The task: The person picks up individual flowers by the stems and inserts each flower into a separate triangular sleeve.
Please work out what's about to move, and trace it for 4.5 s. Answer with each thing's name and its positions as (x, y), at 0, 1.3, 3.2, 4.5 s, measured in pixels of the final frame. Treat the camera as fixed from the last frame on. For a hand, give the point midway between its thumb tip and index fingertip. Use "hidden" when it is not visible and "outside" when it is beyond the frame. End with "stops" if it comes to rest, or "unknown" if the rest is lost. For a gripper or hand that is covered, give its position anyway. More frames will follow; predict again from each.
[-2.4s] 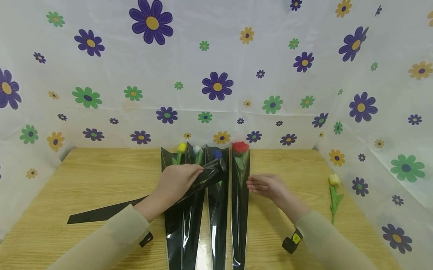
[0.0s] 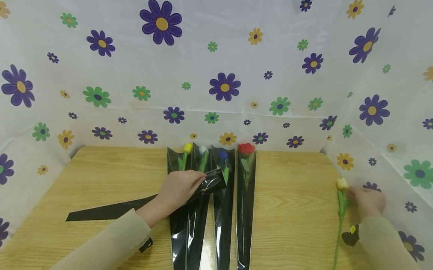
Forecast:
pale yellow tulip: (342, 214) (340, 212) hidden (281, 153)
left hand: (200, 175) (200, 177) (204, 176) (209, 175)

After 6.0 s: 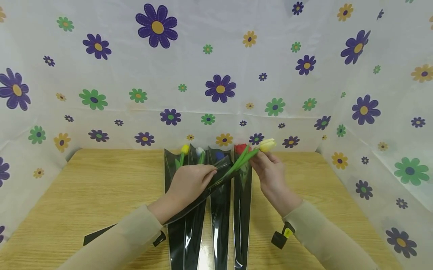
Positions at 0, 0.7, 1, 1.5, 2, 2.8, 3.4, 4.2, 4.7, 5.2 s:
pale yellow tulip: (233, 170) (220, 177) (218, 177) (216, 177) (213, 174) (212, 177) (214, 178) (219, 177) stops
black triangular flower sleeve: (177, 215) (175, 210) (161, 197) (162, 188) (159, 185) (160, 188) (163, 188) (164, 186) stops
left hand: (210, 169) (210, 168) (211, 169) (208, 166) (204, 162) (206, 165) (210, 167) (212, 167) (210, 165) (211, 162)
right hand: (247, 150) (233, 161) (230, 165) (228, 171) (240, 170) (235, 172) (227, 174) (223, 177) (229, 171) (228, 175)

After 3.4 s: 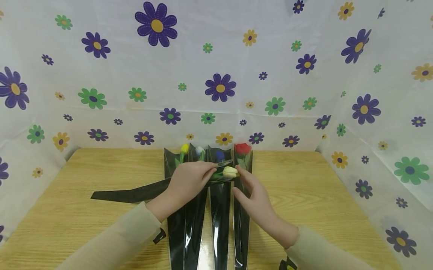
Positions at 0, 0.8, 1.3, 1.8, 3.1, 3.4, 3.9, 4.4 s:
pale yellow tulip: (214, 178) (219, 177) (219, 178) (218, 175) (223, 169) (223, 170) (207, 173) (209, 174)
black triangular flower sleeve: (163, 187) (164, 186) (164, 185) (165, 183) (165, 189) (163, 194) (184, 188) (193, 189)
left hand: (210, 166) (212, 167) (210, 164) (211, 161) (211, 173) (210, 172) (194, 167) (187, 181)
right hand: (227, 174) (223, 176) (229, 170) (228, 174) (216, 175) (219, 175) (225, 169) (229, 169)

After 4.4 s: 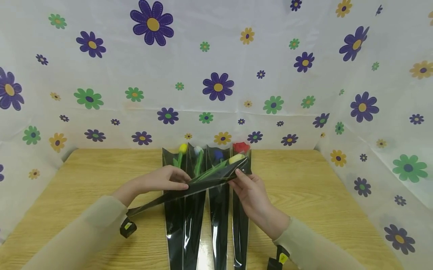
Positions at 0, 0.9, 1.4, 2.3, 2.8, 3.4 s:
pale yellow tulip: (207, 174) (217, 168) (234, 165) (261, 175) (256, 182) (256, 176)
black triangular flower sleeve: (191, 189) (197, 188) (209, 193) (255, 212) (257, 217) (257, 212)
left hand: (185, 181) (197, 178) (213, 176) (241, 188) (241, 194) (242, 196)
right hand: (228, 168) (234, 164) (227, 173) (257, 173) (252, 179) (255, 174)

